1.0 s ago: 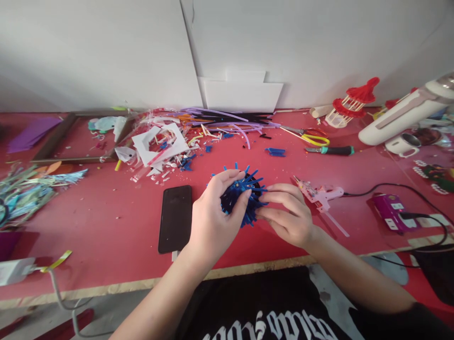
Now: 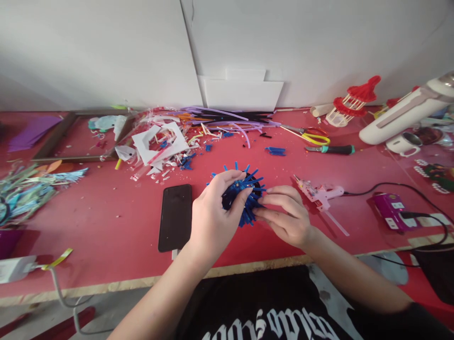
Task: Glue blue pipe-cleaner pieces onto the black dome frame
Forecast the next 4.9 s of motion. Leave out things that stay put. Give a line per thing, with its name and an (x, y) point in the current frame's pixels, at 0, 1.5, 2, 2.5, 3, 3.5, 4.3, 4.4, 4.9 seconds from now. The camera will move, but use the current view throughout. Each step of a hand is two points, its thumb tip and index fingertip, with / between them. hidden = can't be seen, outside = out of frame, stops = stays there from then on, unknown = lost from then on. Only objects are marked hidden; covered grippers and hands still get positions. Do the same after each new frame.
short blue pipe-cleaner piece: hidden hidden hidden hidden (273, 151) (251, 177) (276, 201) (276, 203) (263, 204)
left hand: (245, 189)/(242, 176) (241, 184)/(239, 165) (243, 184)/(244, 168) (223, 177)/(225, 171) (179, 165)/(200, 178) (243, 181)/(249, 172) (235, 185)/(244, 197) stops
right hand: (264, 213)/(254, 214) (334, 198)/(321, 181) (328, 199)/(313, 187) (302, 156)/(292, 150) (272, 149)/(272, 148) (256, 180)/(253, 184) (258, 215)/(270, 211) (262, 221)/(268, 216) (277, 211)/(277, 211)

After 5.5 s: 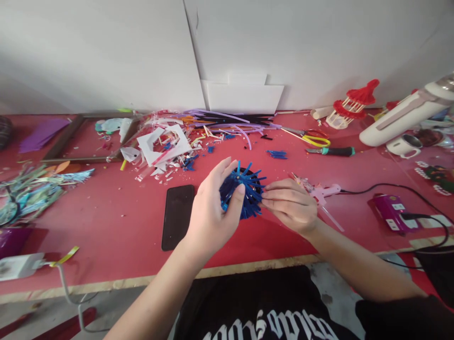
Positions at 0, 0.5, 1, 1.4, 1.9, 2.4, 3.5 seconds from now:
left hand: (241, 188)/(235, 161) (246, 186)/(241, 166) (245, 184)/(240, 167) (245, 185)/(240, 167) (245, 182)/(238, 165) (244, 184)/(239, 169) (239, 183)/(247, 166)
right hand: (264, 205)/(259, 207) (264, 204)/(256, 203) (265, 204)/(259, 205) (268, 203)/(263, 202) (267, 203)/(259, 204) (269, 203)/(259, 205) (284, 198)/(281, 197)

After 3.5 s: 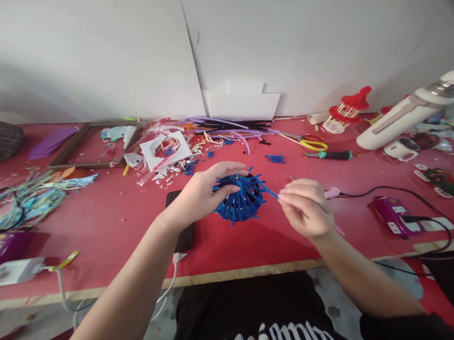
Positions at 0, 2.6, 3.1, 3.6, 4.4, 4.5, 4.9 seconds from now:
pink hot glue gun: (329, 194) hidden hidden (294, 212) (309, 215) (321, 207) (306, 192)
left hand: (237, 186)/(245, 169) (231, 186)/(234, 175) stops

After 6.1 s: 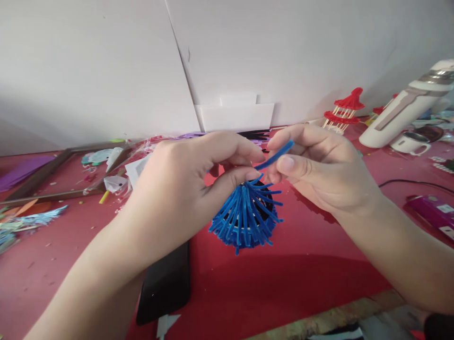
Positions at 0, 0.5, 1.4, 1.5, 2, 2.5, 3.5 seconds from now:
black dome frame with blue pipe cleaners: (244, 212) (244, 212) (244, 213) (245, 213) (248, 212) stops
short blue pipe-cleaner piece: (274, 157) (279, 180) (260, 202) (260, 202) (261, 208) (263, 212) (262, 214)
left hand: (242, 167)/(255, 166) (228, 169)/(249, 181) (236, 184)/(232, 169) (236, 184)/(232, 169) (246, 187)/(248, 169) (239, 194)/(252, 168) (250, 192)/(246, 172)
right hand: (270, 163)/(272, 156) (267, 194)/(278, 186) (278, 217)/(282, 230) (277, 218)/(282, 231) (278, 223)/(274, 232) (276, 218)/(284, 238) (274, 227)/(271, 229)

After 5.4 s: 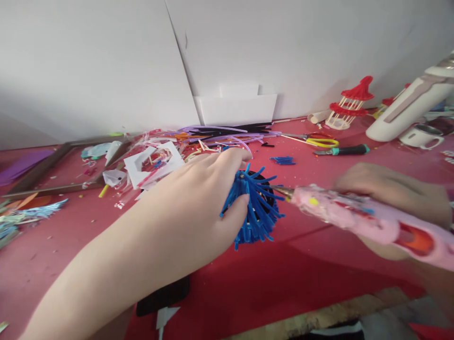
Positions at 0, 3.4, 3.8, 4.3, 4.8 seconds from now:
pink hot glue gun: (362, 217) hidden hidden (347, 216) (346, 195)
left hand: (239, 192)/(246, 159) (245, 181)/(247, 159) (247, 180)/(248, 158) (244, 179)/(245, 157) (251, 172)/(246, 158)

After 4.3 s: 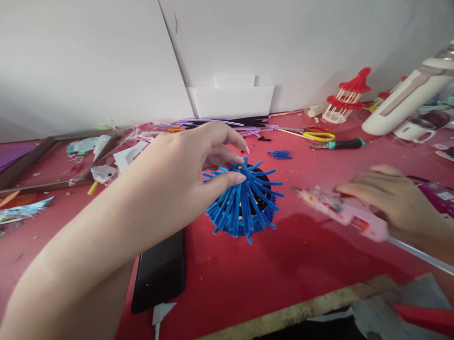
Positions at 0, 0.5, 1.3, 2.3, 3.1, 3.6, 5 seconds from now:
pink hot glue gun: (342, 210) (342, 188) stops
short blue pipe-cleaner piece: hidden hidden hidden (304, 151) (277, 139) (273, 155) (256, 192)
bunch of cut blue pipe cleaners: (279, 154) (279, 154) (290, 211) (291, 218) (291, 218) (291, 218) hidden
left hand: (238, 174)/(239, 151) (245, 166)/(241, 151) (237, 154)/(235, 148) (263, 169)/(265, 159) (229, 132)/(238, 136) (213, 147)/(238, 155) (237, 157)/(243, 156)
right hand: (352, 205)/(336, 198) (313, 156)/(297, 151) (286, 200)/(282, 209) (290, 160)/(288, 146) (242, 151)/(248, 136) (250, 170)/(258, 169) (272, 211)/(273, 220)

